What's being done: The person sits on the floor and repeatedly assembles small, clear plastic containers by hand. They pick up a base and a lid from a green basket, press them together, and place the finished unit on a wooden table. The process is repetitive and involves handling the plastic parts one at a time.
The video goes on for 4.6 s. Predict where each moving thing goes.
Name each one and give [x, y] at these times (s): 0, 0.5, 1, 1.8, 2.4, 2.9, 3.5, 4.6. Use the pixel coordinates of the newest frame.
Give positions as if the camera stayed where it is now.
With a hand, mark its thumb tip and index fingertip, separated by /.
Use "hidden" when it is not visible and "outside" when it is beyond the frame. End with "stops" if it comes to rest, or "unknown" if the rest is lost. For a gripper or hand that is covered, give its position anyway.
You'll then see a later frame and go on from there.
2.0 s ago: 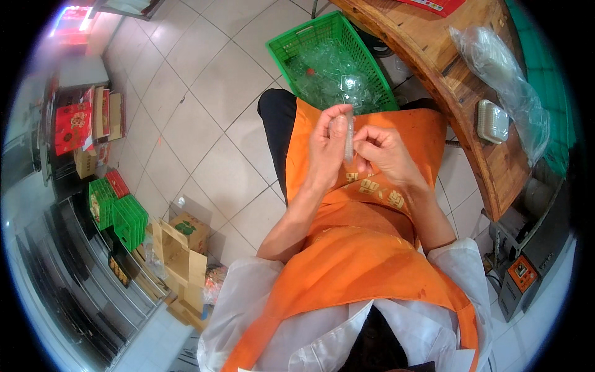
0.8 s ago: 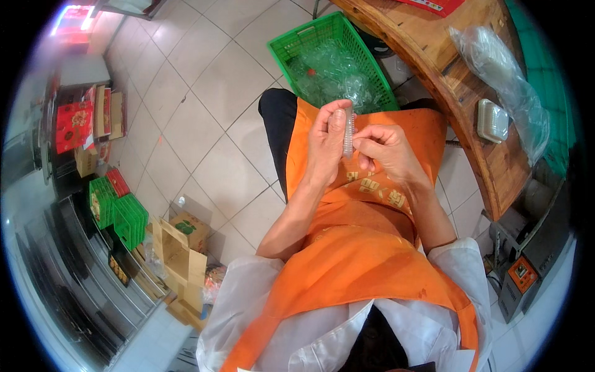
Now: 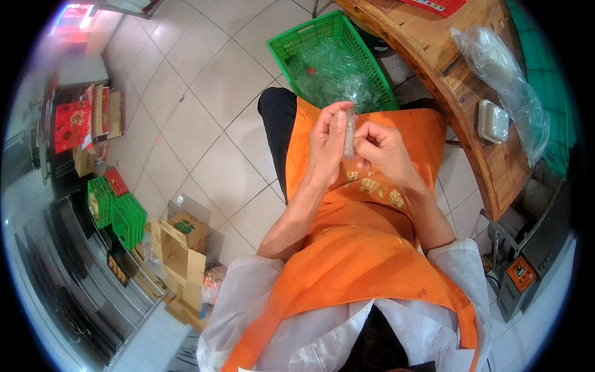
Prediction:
stack of clear plastic trays: [348, 132] [327, 126] [340, 130] [326, 123] [342, 128] [326, 124] [340, 129] [338, 126]
left hand: [336, 112]/[349, 107] [314, 103]/[325, 98] [337, 110]/[341, 103] [313, 101]/[322, 97] [333, 108]/[342, 103] [309, 102]/[325, 98] [329, 109]/[339, 103] [326, 106]/[335, 100]
right hand: [357, 142]/[356, 148] [361, 100]/[356, 98] [354, 136]/[348, 141] [370, 83]/[371, 83] [353, 133]/[349, 140] [370, 80]/[370, 81] [352, 138]/[346, 141] [348, 136]/[341, 140]

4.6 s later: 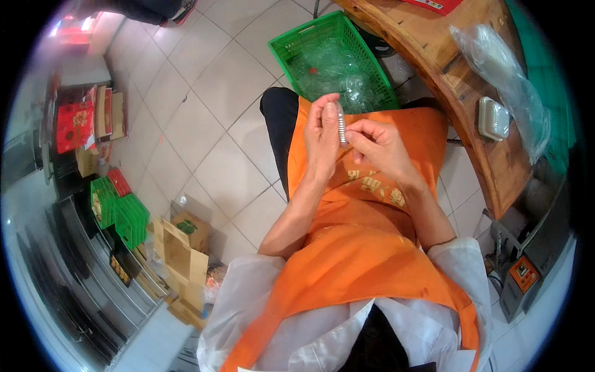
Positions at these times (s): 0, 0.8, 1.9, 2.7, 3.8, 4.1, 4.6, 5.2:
stack of clear plastic trays: [339, 124] [349, 131] [333, 108] [327, 117] [346, 129] [326, 119] [341, 123] [344, 125]
left hand: [327, 104]/[337, 98] [343, 110]/[350, 105] [329, 101]/[319, 87] [309, 100]/[315, 87] [351, 117]/[348, 104] [309, 101]/[320, 94] [342, 110]/[338, 98] [350, 114]/[343, 99]
right hand: [349, 134]/[343, 138] [360, 141]/[356, 147] [357, 119]/[360, 117] [385, 76]/[383, 72] [361, 136]/[357, 142] [381, 85]/[377, 87] [356, 135]/[352, 140] [361, 141]/[352, 142]

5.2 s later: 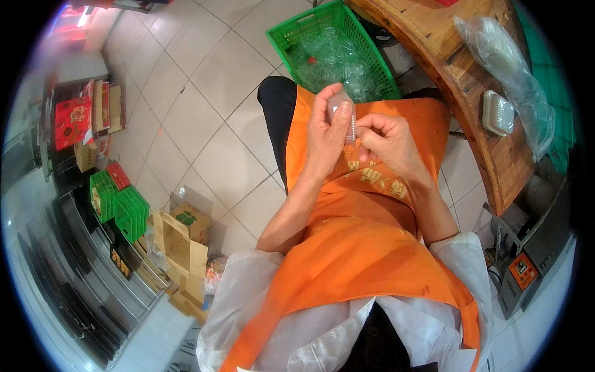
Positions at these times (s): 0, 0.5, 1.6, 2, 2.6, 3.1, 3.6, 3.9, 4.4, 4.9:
left hand: [348, 103]/[341, 88] [354, 105]/[347, 89] [346, 105]/[350, 92] [351, 111]/[342, 90] [324, 96]/[324, 86] [343, 102]/[338, 86] [350, 106]/[349, 90] [347, 106]/[342, 88] [349, 107]/[349, 90] [348, 109]/[344, 88]
right hand: [360, 131]/[352, 133] [362, 132]/[353, 135] [363, 130]/[354, 135] [360, 126]/[353, 129] [356, 102]/[349, 108] [360, 128]/[353, 131] [362, 128]/[353, 132] stops

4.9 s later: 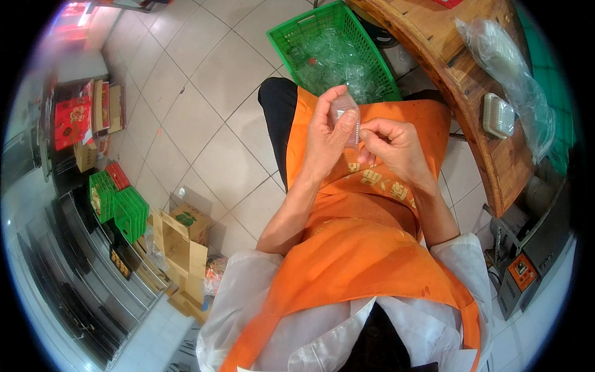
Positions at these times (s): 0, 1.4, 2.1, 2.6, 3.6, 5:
stack of clear plastic trays: [346, 118] [315, 114] [339, 116] stops
left hand: [350, 111]/[346, 90] [312, 98]/[312, 86] [345, 105]/[335, 88] [345, 107]/[343, 91] [345, 102]/[336, 88] [344, 103]/[337, 88]
right hand: [365, 134]/[357, 138] [388, 77]/[384, 76] [358, 131]/[350, 132] stops

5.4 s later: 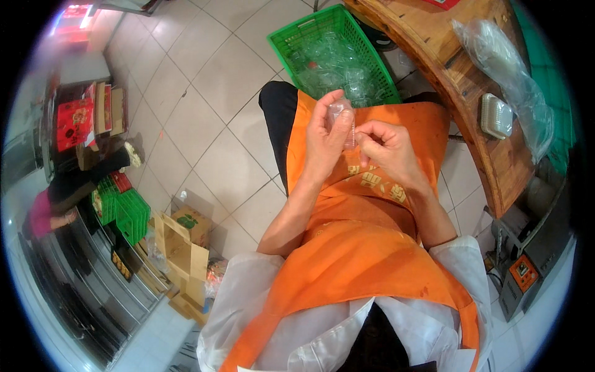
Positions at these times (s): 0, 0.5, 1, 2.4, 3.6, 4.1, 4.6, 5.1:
stack of clear plastic trays: [342, 122] [320, 117] [332, 116] [344, 124] hidden hidden hidden hidden
thick stack of clear plastic trays: [496, 115] [496, 115] [496, 115] [496, 115] [496, 115] [496, 115] [493, 114] [392, 129]
left hand: [348, 110]/[341, 93] [318, 99]/[325, 90] [329, 102]/[328, 90] [346, 109]/[343, 93] [302, 99]/[282, 87] [293, 132]/[281, 120] [342, 124]/[329, 101] [373, 104]/[385, 99]
right hand: [361, 137]/[354, 140] [370, 109]/[368, 112] [349, 126]/[341, 125] [360, 137]/[351, 139] [390, 124]/[390, 116] [388, 145]/[384, 138] [477, 125]/[507, 118] [399, 157]/[422, 125]

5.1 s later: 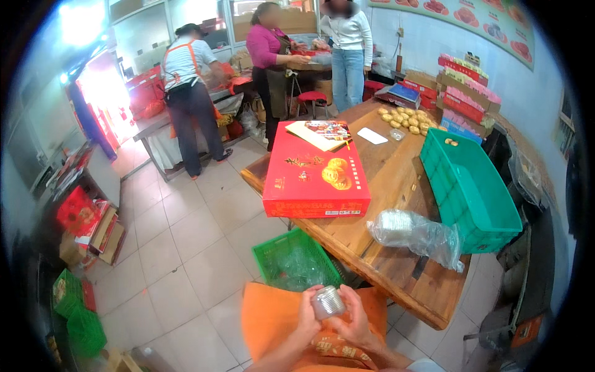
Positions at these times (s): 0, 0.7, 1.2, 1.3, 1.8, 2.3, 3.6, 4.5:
thick stack of clear plastic trays: [327, 302] [299, 292] [299, 291] [299, 294] [303, 296] [299, 300] [357, 238] [352, 235]
thin stack of clear plastic trays: hidden hidden hidden hidden hidden hidden [377, 289] [308, 295]
left hand: [314, 290]/[323, 287] [306, 291]/[295, 280] [307, 292]/[294, 282] [307, 292]/[295, 284] [308, 296]/[300, 288] [300, 294]/[296, 286] [361, 249]/[351, 223] [298, 284]/[309, 282]
right hand: [330, 315]/[341, 293] [312, 304]/[308, 302] [312, 303]/[311, 304] [311, 304]/[310, 306] [315, 306]/[313, 309] [311, 306]/[311, 308] [389, 290]/[388, 293] [312, 301]/[310, 303]

